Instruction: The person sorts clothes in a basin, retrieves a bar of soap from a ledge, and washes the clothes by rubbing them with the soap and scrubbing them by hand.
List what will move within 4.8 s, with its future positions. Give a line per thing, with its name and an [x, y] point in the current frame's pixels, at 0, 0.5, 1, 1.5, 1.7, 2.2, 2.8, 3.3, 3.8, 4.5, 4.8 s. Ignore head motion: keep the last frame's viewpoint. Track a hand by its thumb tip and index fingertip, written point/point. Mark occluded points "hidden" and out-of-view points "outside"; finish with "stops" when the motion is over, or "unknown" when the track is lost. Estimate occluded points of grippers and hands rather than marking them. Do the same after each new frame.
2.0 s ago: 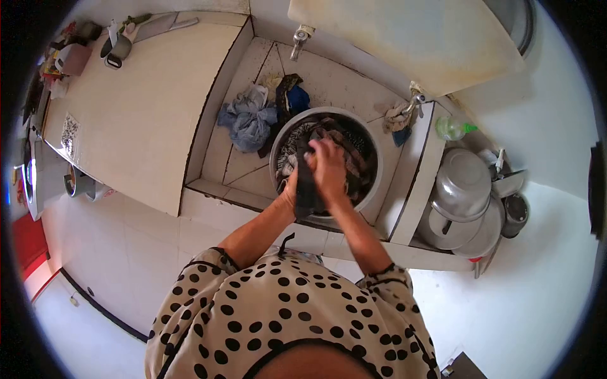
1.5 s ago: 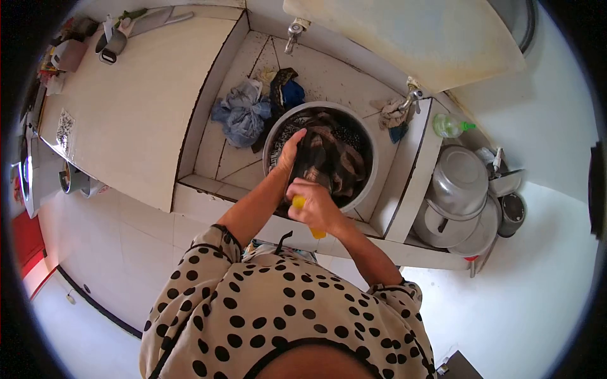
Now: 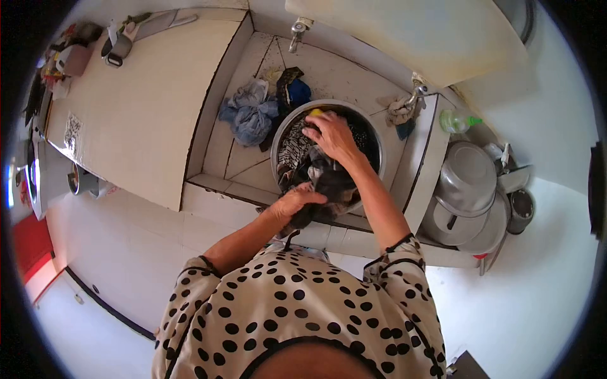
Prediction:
dark plaid garment: [322, 189] [334, 179] [369, 189] [362, 187] [336, 197] [328, 192] [313, 196] [311, 191] [337, 188] [316, 205] [333, 210]
left hand: [322, 195]/[325, 191] [314, 166]/[317, 158] [335, 167]/[341, 161] [325, 158]/[336, 163] [327, 154]/[334, 163] [300, 175]/[299, 164] [276, 158]/[298, 152] [303, 144]/[317, 148] [309, 174]/[307, 160] [338, 157]/[345, 151] [346, 191]/[374, 152]
right hand: [308, 130]/[315, 128] [363, 153]/[359, 149] [326, 173]/[332, 172] [325, 184]/[328, 184] [337, 156]/[342, 162] [366, 172]/[366, 164] [253, 181]/[268, 179] [303, 155]/[320, 151] [431, 166]/[428, 160] [335, 177]/[346, 149] [359, 184]/[364, 161]

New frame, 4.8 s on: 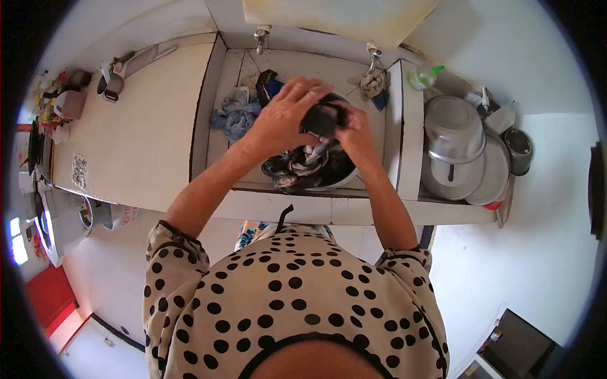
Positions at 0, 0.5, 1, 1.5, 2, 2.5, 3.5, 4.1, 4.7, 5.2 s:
dark plaid garment: [311, 152] [395, 89] [396, 29] [309, 64] [272, 158] [251, 162] [264, 143] [254, 119] [300, 130] [276, 164]
yellow soap bar: [302, 111] [302, 111] [302, 111] [302, 111] [302, 111] [302, 111] [251, 134] [316, 133] [365, 136] [292, 124]
left hand: [318, 132]/[326, 91] [436, 65]/[431, 43] unknown
right hand: [328, 126]/[327, 107] [353, 146]/[360, 128] [388, 121]/[394, 108] [363, 123]/[361, 117] [325, 184]/[329, 182] [313, 120]/[318, 121] [256, 139]/[252, 114] [310, 147]/[307, 120] [363, 112]/[358, 102] [292, 131]/[281, 109]

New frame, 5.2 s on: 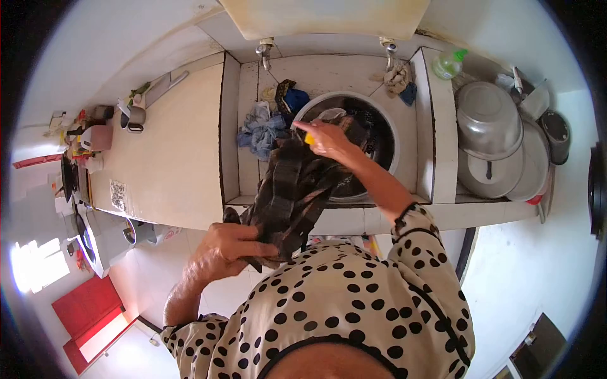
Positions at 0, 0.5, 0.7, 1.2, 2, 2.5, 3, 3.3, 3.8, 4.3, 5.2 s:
dark plaid garment: [294, 189] [285, 163] [295, 155] [303, 170] [287, 183] [271, 171] [260, 178] [239, 183] [252, 150] [312, 107] [308, 114]
yellow soap bar: [312, 138] [350, 117] [387, 152] [268, 168] [345, 140] [394, 146] [308, 157] [337, 148] [370, 138] stops
left hand: [245, 259]/[272, 248] [214, 230]/[228, 216] [203, 211]/[211, 191] [228, 260]/[244, 245] [201, 258]/[208, 249] [150, 214]/[152, 203] [171, 202]/[171, 194] [113, 220]/[108, 193] [182, 142]/[194, 124] [288, 144]/[271, 130] [311, 165]/[309, 159]
right hand: [313, 145]/[299, 124] [342, 93]/[341, 83] [388, 125]/[386, 116] [263, 177]/[256, 151] [324, 143]/[311, 139] [377, 127]/[382, 116] [300, 163]/[302, 144] [323, 154]/[319, 138] [297, 128]/[291, 98] [311, 84]/[308, 63] [319, 74]/[319, 66]

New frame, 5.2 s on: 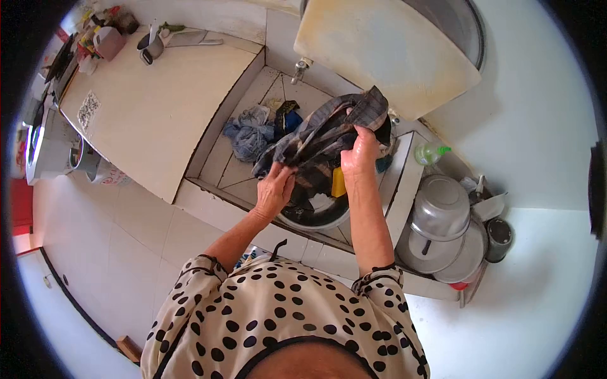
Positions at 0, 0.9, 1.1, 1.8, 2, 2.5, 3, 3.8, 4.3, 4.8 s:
dark plaid garment: [321, 137] [292, 146] [257, 148] [322, 154] [321, 152] [299, 161] [293, 179] [293, 163] [293, 160] [297, 166]
left hand: [295, 179]/[296, 173] [250, 170]/[241, 163] [242, 103]/[240, 112] [295, 160]/[298, 144] [287, 123]/[305, 130] [313, 149]/[323, 149] [319, 147]/[315, 144] [286, 139]/[297, 133] [300, 147]/[309, 152] [300, 139]/[309, 148]
right hand: [353, 114]/[353, 108] [418, 123]/[405, 111] [355, 113]/[355, 73] [387, 141]/[389, 124] [365, 148]/[370, 133] [298, 150]/[309, 143] [320, 155]/[322, 148] [304, 154]/[310, 151] [280, 145]/[287, 148] [297, 132]/[306, 138]

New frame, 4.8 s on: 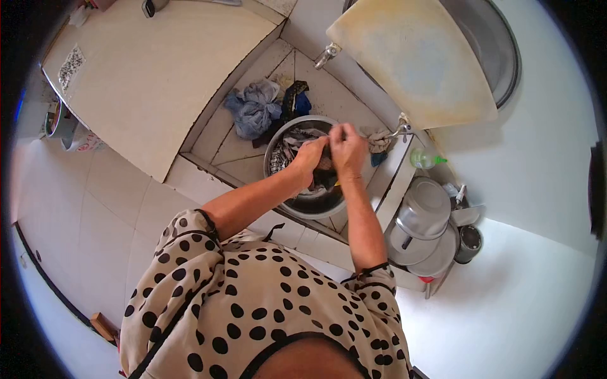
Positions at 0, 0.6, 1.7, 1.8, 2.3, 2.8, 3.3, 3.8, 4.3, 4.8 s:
dark plaid garment: [321, 163] [339, 159] [282, 150] [288, 156] [292, 162] [306, 158] [303, 162] [297, 158] [298, 169] [316, 161]
yellow soap bar: [337, 183] [337, 183] [337, 183] [337, 183] [347, 176] [359, 167] [332, 135] [344, 175] [310, 142] [320, 176]
left hand: [329, 135]/[334, 145] [310, 163]/[315, 150] [284, 129]/[293, 127] [279, 133]/[288, 129] [270, 150]/[278, 143] [297, 146]/[304, 139] [312, 145]/[315, 137] [289, 132]/[296, 126] [302, 141]/[310, 135] [290, 147]/[319, 154]
right hand: [329, 129]/[335, 135] [368, 160]/[370, 146] [300, 170]/[299, 159] [336, 164]/[339, 156] [330, 167]/[351, 154] [345, 165]/[362, 153] [322, 133]/[323, 126] [343, 159]/[342, 147] [295, 141]/[307, 128] [274, 170]/[281, 157]

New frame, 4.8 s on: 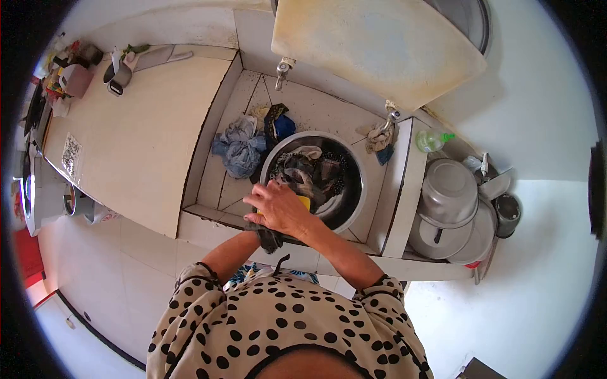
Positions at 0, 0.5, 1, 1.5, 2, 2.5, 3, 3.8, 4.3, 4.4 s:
dark plaid garment: [296, 188] [277, 199] [282, 198] [292, 187] [289, 195] [279, 191] [285, 185] [293, 188] [285, 204] [275, 202]
yellow soap bar: [301, 203] [316, 204] [321, 199] [299, 200] [327, 170] [327, 195] stops
left hand: [264, 183]/[299, 178] [273, 172]/[298, 167] [284, 180]/[302, 176] [280, 176]/[298, 172] [283, 178]/[298, 169] [275, 164]/[284, 154] [276, 160]/[281, 151] [275, 187]/[266, 194] [275, 185]/[286, 187] [274, 185]/[285, 186]
right hand: [254, 209]/[258, 195] [299, 186]/[297, 175] [328, 176]/[328, 170] [254, 209]/[256, 198] [314, 165]/[320, 162] [305, 185]/[301, 181] [327, 168]/[334, 165] [250, 205]/[252, 200] [288, 186]/[290, 186] [274, 200]/[278, 198]

